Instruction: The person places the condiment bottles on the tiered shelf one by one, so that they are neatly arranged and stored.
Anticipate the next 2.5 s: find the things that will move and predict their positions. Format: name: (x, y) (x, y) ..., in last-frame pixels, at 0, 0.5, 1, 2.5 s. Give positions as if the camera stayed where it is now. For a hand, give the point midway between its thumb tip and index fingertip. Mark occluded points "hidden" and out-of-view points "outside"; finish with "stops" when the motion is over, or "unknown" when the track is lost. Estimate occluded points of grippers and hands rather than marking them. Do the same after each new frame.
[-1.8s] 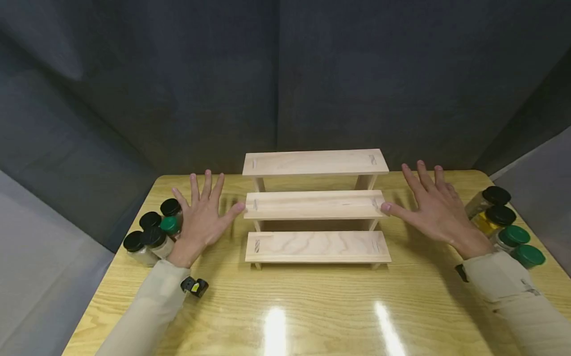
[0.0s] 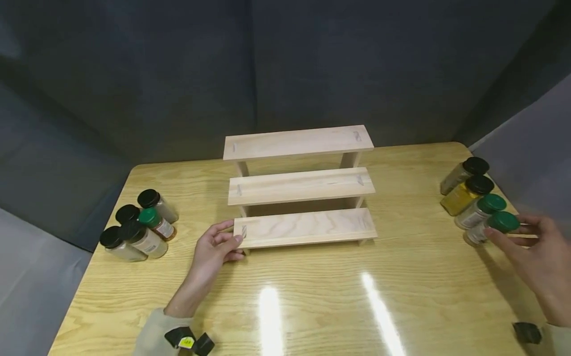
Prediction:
green-capped spice bottle with picture label: (489, 228) (502, 225) (458, 178) (258, 118)
right hand: (509, 222) (515, 213) (470, 164) (265, 108)

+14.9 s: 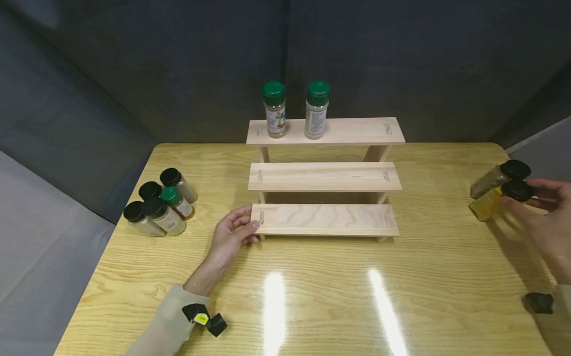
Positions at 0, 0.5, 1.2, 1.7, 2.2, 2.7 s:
black-capped jar of yellow spice: (500, 201) (499, 203) (493, 197) (465, 169) (433, 135) hidden
right hand: (520, 188) (519, 190) (519, 180) (493, 152) (456, 116) unknown

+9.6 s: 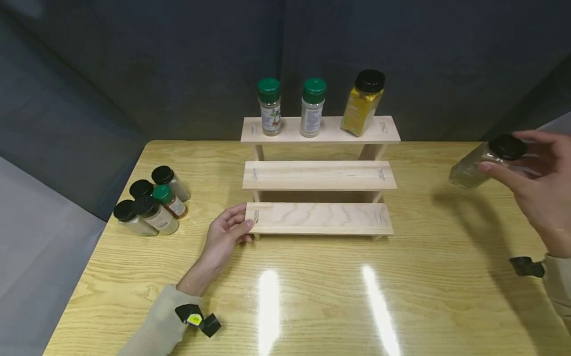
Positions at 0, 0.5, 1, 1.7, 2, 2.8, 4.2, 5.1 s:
black-capped square jar of grey-green spice: (485, 162) (455, 153) (412, 151) (374, 157) (369, 158) stops
right hand: (501, 151) (472, 142) (427, 139) (385, 147) (379, 150) (376, 149) (405, 203) (390, 208)

